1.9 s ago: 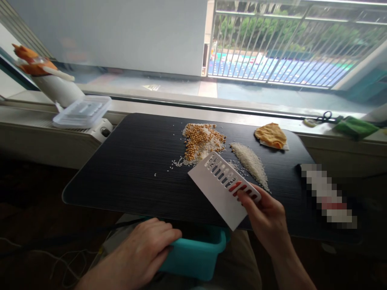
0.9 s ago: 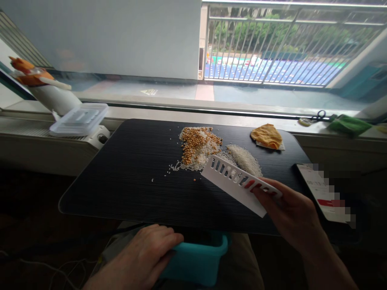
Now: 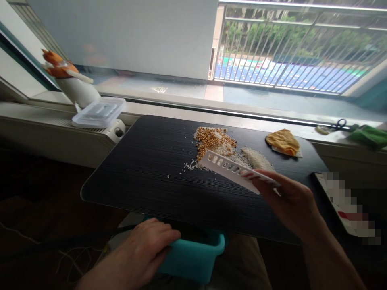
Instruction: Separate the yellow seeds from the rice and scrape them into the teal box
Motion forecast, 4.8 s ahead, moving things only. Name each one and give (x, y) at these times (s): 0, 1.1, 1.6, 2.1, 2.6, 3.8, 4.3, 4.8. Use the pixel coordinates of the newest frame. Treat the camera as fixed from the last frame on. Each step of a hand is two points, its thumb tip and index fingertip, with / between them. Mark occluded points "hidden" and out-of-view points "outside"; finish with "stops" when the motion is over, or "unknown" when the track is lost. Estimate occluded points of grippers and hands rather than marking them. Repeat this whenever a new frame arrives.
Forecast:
white slotted plastic scraper: (235, 172) (233, 177) (233, 181) (230, 185) (241, 218) (238, 182) (234, 184) (236, 182)
right hand: (253, 181)/(246, 176) (249, 182)/(241, 177) (250, 187)/(243, 184) (247, 190)/(240, 187) (261, 220)/(252, 212) (252, 187)/(247, 181) (250, 189)/(243, 185) (251, 188)/(246, 183)

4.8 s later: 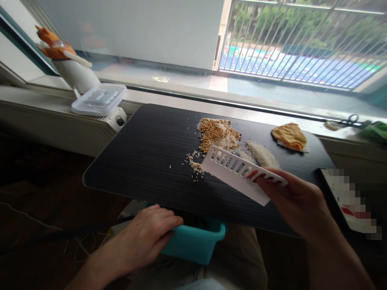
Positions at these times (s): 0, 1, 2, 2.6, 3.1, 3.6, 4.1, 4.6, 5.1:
white slotted plastic scraper: (241, 174) (189, 195) (251, 171) (234, 171) (239, 181) (226, 188) (225, 176) (226, 163) (217, 170)
teal plastic box: (189, 238) (161, 233) (189, 241) (187, 240) (186, 239) (181, 238) (176, 235) (177, 235) (173, 233)
left hand: (166, 232)/(182, 230) (139, 233)/(153, 232) (166, 231)/(180, 232) (164, 230)/(179, 229) (164, 229)/(178, 230) (159, 229)/(173, 231) (153, 227)/(169, 227) (153, 227)/(170, 226) (151, 224)/(165, 225)
right hand: (256, 180)/(250, 176) (211, 203)/(200, 201) (264, 181)/(262, 175) (250, 179)/(243, 175) (255, 190)/(249, 185) (242, 195)/(234, 192) (240, 186)/(232, 182) (239, 169)/(232, 166) (232, 175)/(226, 173)

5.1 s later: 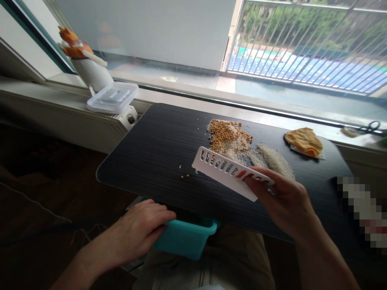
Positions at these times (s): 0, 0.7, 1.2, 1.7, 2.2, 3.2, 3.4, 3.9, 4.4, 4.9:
white slotted plastic scraper: (230, 172) (190, 197) (219, 180) (282, 180) (283, 184) (250, 161) (249, 167) (244, 174) (234, 166) (228, 211)
teal plastic box: (181, 234) (152, 225) (185, 240) (199, 245) (203, 246) (202, 247) (201, 245) (197, 245) (191, 242) (184, 240)
left hand: (160, 223)/(174, 225) (133, 223)/(146, 225) (161, 230)/(177, 230) (176, 232)/(191, 232) (181, 234)/(196, 235) (176, 234)/(193, 236) (176, 234)/(192, 234) (173, 233)/(188, 233) (166, 232)/(182, 232) (161, 231)/(175, 234)
right hand: (247, 179)/(239, 176) (211, 202)/(200, 200) (232, 185)/(229, 177) (296, 189)/(297, 181) (298, 195)/(296, 186) (263, 167)/(256, 162) (265, 172)/(258, 166) (262, 179)/(253, 174) (248, 173)/(239, 169) (251, 209)/(239, 209)

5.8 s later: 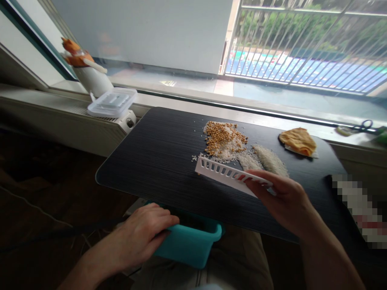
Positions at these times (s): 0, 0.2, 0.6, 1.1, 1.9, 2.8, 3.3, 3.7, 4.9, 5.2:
white slotted plastic scraper: (231, 176) (224, 187) (254, 198) (298, 177) (270, 160) (253, 168) (253, 183) (260, 195) (273, 205) (269, 202)
teal plastic box: (185, 239) (185, 239) (192, 242) (213, 245) (211, 246) (209, 246) (210, 249) (212, 250) (215, 248) (202, 236)
left hand: (162, 230)/(177, 230) (164, 229)/(178, 231) (171, 233)/(186, 234) (186, 237)/(204, 234) (183, 236)/(202, 232) (182, 240)/(200, 238) (185, 239)/(202, 239) (187, 238)/(204, 240) (195, 245)/(204, 241) (190, 243)/(195, 241)
right hand: (247, 181)/(239, 178) (244, 197)/(234, 194) (271, 215)/(262, 206) (311, 186)/(306, 175) (281, 165)/(276, 156) (268, 182)/(260, 172) (267, 199)/(260, 188) (278, 210)/(268, 200) (291, 227)/(285, 215) (290, 225)/(284, 216)

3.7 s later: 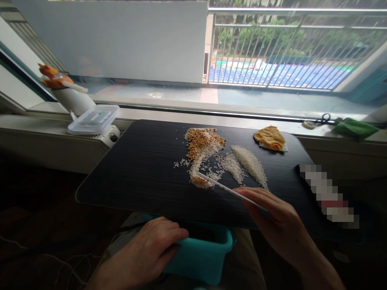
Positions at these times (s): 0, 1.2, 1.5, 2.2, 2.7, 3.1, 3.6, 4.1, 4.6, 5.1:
white slotted plastic scraper: (230, 192) (245, 199) (243, 197) (239, 186) (237, 187) (237, 190) (213, 190) (206, 202) (230, 178) (229, 183)
teal plastic box: (196, 253) (201, 251) (189, 241) (200, 248) (199, 252) (198, 254) (185, 252) (176, 250) (185, 249) (186, 254)
left hand: (171, 245)/(188, 244) (181, 251)/(191, 245) (177, 251)/(183, 247) (187, 250)/(200, 248) (185, 254)/(199, 255) (185, 255)/(198, 255) (170, 253)/(183, 248) (162, 250)/(175, 245) (169, 249)/(182, 245) (170, 253)/(182, 249)
right hand: (246, 203)/(235, 195) (260, 217)/(258, 207) (260, 216)/(259, 209) (255, 199)/(257, 188) (257, 201)/(259, 189) (255, 202)/(259, 191) (232, 200)/(236, 191) (227, 206)/(230, 194) (247, 185)/(251, 179) (246, 190)/(251, 183)

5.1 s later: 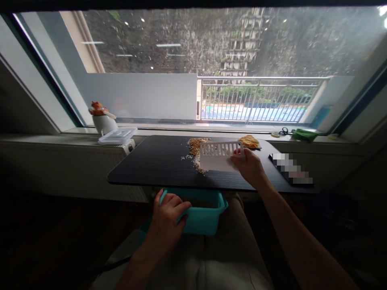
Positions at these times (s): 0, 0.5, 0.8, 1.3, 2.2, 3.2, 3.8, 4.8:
white slotted plastic scraper: (221, 156) (222, 156) (221, 159) (217, 162) (224, 157) (211, 169) (221, 158) (215, 166)
right hand: (231, 155)/(234, 155) (232, 157)/(236, 155) (232, 158)/(235, 157) (227, 163)/(230, 161) (234, 156)/(238, 155) (222, 164)/(225, 164) (230, 157)/(233, 156) (227, 163)/(230, 163)

